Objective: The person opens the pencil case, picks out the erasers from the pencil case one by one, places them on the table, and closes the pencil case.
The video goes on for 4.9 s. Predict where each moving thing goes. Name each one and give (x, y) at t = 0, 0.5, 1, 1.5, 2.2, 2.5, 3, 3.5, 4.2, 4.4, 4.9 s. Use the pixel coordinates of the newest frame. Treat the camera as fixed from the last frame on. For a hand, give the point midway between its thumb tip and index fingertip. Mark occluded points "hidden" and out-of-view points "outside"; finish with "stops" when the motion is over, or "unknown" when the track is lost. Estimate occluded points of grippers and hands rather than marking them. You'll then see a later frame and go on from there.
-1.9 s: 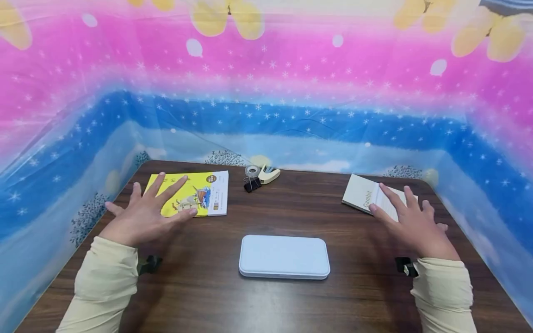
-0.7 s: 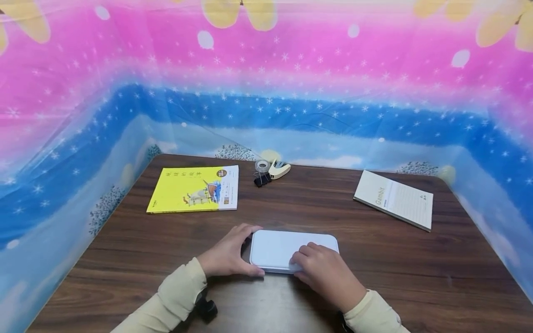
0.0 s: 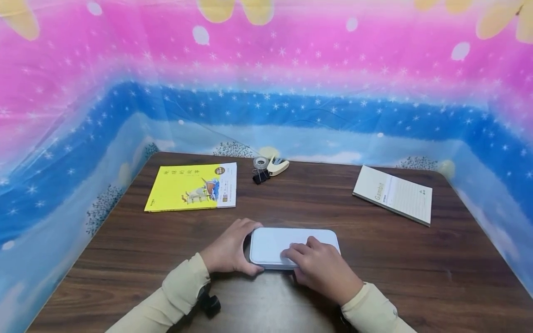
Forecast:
white hinged pencil case: (295, 248) (293, 247) (295, 235) stops
gray eraser: hidden hidden (326, 245) (326, 245) (326, 245) (325, 246) (325, 245) (363, 218) stops
right hand: (285, 255) (296, 237) (329, 200) (326, 205) (326, 219) (320, 242) (320, 240) (355, 217) (355, 213) (355, 213) (313, 229)

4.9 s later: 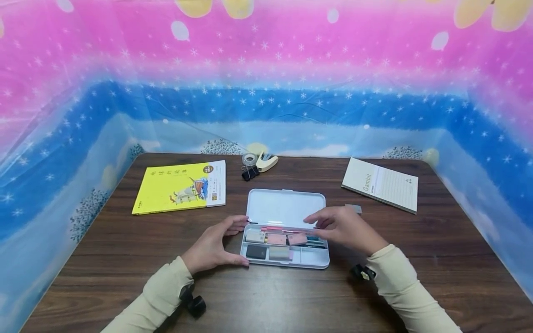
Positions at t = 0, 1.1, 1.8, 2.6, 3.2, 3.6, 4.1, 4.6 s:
pink eraser: (297, 239) (349, 204) (374, 211) stops
salmon pink eraser: (277, 239) (277, 239) (277, 239) (277, 239) (276, 238) (277, 238) (310, 221) (356, 221)
right hand: (303, 224) (343, 205) (368, 208) (286, 228) (274, 235) (275, 235) (309, 221) (352, 218)

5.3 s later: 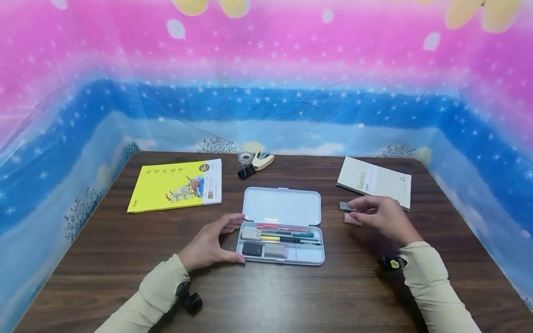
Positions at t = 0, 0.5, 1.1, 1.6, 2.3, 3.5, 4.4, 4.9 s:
gray-green eraser: (275, 250) (275, 250) (276, 249) (340, 207) (376, 223) stops
lilac eraser: hidden hidden hidden (279, 251) (279, 251) (278, 251) (278, 250) (302, 233)
right hand: (340, 210) (279, 246) (277, 246) (339, 208) (372, 220) (279, 249) (276, 248) (303, 235)

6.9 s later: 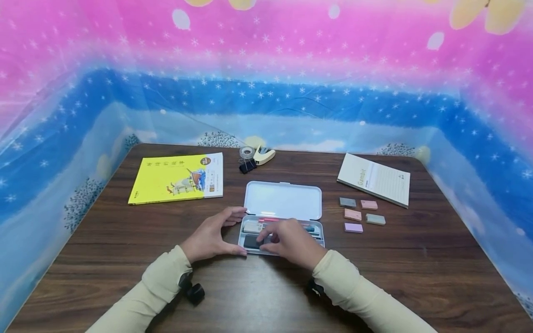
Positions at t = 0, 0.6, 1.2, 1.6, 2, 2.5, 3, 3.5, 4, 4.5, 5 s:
black eraser: (253, 241) (270, 234) (373, 231) stops
off-white eraser: (252, 227) (252, 227) (252, 227) (252, 227) (252, 227) (252, 227) (253, 226) (253, 226) (337, 230) (351, 240) (353, 240)
right hand: (254, 241) (275, 235) (373, 233) (372, 232) (346, 224) (258, 228) (252, 228) (256, 227) (336, 231) (350, 239) (345, 235)

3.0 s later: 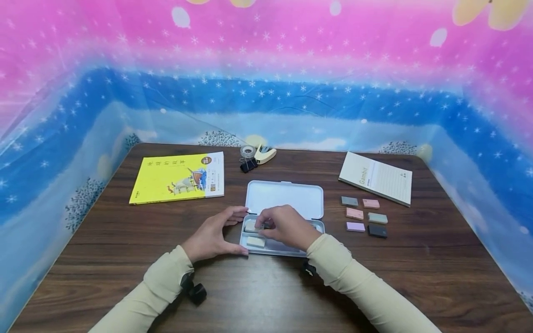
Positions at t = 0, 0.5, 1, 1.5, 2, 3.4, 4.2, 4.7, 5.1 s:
off-white eraser: (254, 226) (254, 226) (339, 230) (353, 239) stops
small white eraser: (257, 241) (257, 241) (257, 241) (257, 241) (257, 241) (255, 242) (379, 238) (381, 245) (381, 245)
right hand: (254, 228) (258, 227) (338, 231) (352, 238) (347, 234) (255, 239) (373, 236) (375, 241) (362, 228)

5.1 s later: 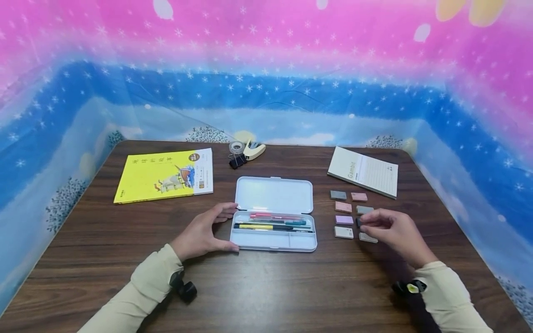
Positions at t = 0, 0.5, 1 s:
right hand: (350, 221) (307, 188) (307, 185)

